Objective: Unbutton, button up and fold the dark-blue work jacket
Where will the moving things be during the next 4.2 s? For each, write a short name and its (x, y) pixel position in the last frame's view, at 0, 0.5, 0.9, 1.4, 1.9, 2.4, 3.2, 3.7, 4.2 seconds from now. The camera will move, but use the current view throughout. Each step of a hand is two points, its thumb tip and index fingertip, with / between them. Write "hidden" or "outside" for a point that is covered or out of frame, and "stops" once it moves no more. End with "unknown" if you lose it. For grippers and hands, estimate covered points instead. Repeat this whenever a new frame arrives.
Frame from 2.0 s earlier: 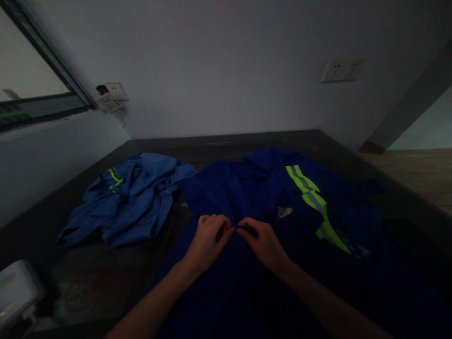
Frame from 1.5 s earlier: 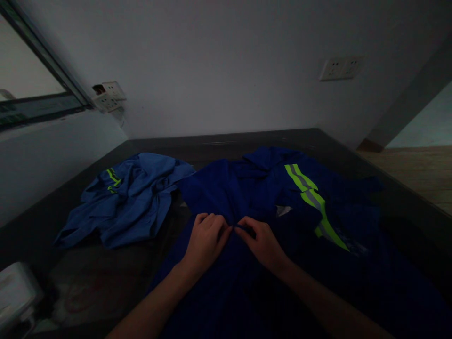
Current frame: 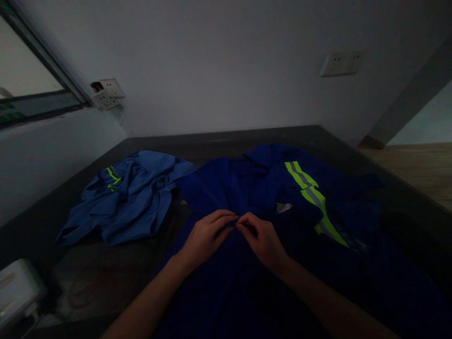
left hand: (230, 226)/(237, 217) (207, 214)/(206, 219) (216, 221)/(213, 207) (225, 221)/(226, 212) (225, 223)/(225, 224) (223, 223)/(220, 226) (227, 226)/(226, 221) (218, 212)/(222, 211) (212, 223)/(227, 198)
right hand: (237, 225)/(236, 228) (238, 226)/(238, 229) (241, 220)/(243, 234) (227, 229)/(230, 231) (230, 226)/(228, 230) (229, 225)/(229, 232) (230, 225)/(231, 230) (230, 226)/(229, 230) (239, 311)/(229, 261)

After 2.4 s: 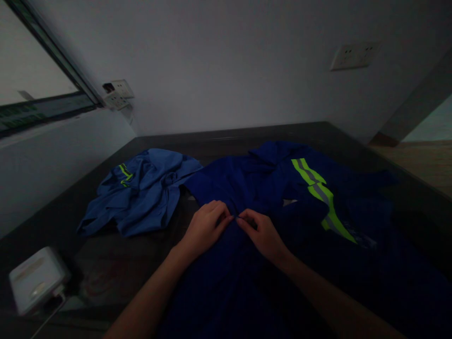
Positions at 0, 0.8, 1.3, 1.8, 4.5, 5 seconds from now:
left hand: (230, 217)/(227, 220) (234, 220)/(233, 216) (226, 206)/(229, 205) (219, 217)/(234, 194) (284, 225)/(253, 180) (277, 228)/(254, 189)
right hand: (237, 219)/(237, 225) (237, 219)/(238, 223) (238, 219)/(237, 224) (247, 299)/(236, 253) unknown

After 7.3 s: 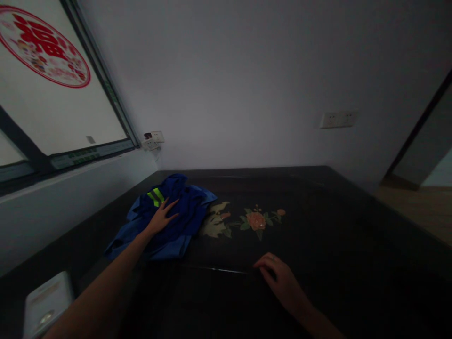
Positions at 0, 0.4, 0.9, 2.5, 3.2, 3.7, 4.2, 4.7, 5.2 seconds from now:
dark-blue work jacket: (173, 209) (181, 206) (183, 209) hidden (180, 211) (164, 205) stops
light-blue work garment: (162, 247) (162, 247) (162, 247) (162, 247) (163, 249) (148, 241) stops
left hand: (179, 212)/(177, 200) (188, 212)/(187, 199) (182, 202)/(179, 190) unknown
right hand: (262, 267)/(254, 270) (260, 266)/(253, 269) (261, 266)/(253, 270) (262, 267)/(254, 270) (261, 267)/(254, 270) (262, 267)/(254, 270) (258, 257)/(253, 260) (254, 281)/(266, 298) (252, 277)/(264, 297)

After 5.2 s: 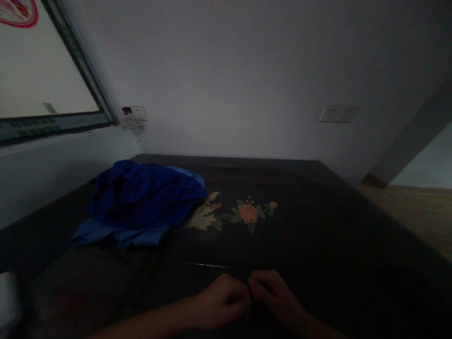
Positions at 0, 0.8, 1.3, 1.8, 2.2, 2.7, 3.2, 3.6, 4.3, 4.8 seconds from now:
left hand: (248, 305)/(245, 322) (255, 304)/(240, 319) (255, 301)/(240, 316) (254, 299)/(238, 316) (254, 299)/(244, 320) stops

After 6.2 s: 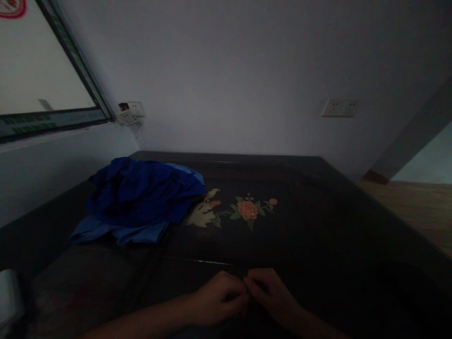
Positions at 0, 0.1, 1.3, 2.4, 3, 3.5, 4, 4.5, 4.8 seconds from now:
dark-blue work jacket: (143, 191) (143, 191) (143, 191) (138, 194) (226, 151) (267, 227) (256, 243) stops
left hand: (252, 298)/(243, 318) (253, 298)/(242, 318) (193, 230)/(191, 244) (121, 188)/(120, 183) (192, 130)/(195, 121) (219, 196)/(221, 190) (188, 227)/(192, 208) (204, 253)/(214, 231) (196, 234)/(193, 209)
right hand: (242, 279)/(255, 297) (242, 278)/(256, 296) (209, 246)/(216, 259) (163, 191)/(158, 188) (268, 130)/(269, 128) (334, 208)/(324, 201) (335, 241)/(329, 222) (303, 270)/(278, 261) (346, 261)/(321, 249)

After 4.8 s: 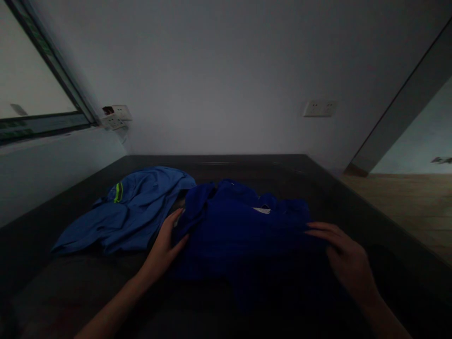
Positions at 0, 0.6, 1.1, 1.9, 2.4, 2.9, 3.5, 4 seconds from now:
dark-blue work jacket: (244, 235) (239, 244) (230, 264) (232, 254) (229, 252) (231, 254) (239, 247) (240, 253)
left hand: (187, 234)/(184, 210) (148, 212)/(147, 207) (98, 287)/(106, 274) (211, 206)/(216, 200) (153, 172)/(153, 166) (204, 204)/(207, 192) (178, 170)/(176, 181) (197, 189)/(196, 176)
right hand: (323, 245)/(303, 237) (320, 297)/(295, 281) (345, 302)/(322, 278) (261, 203)/(261, 200) (287, 186)/(288, 184) (270, 207)/(273, 203) (292, 180)/(294, 176) (299, 189)/(300, 186)

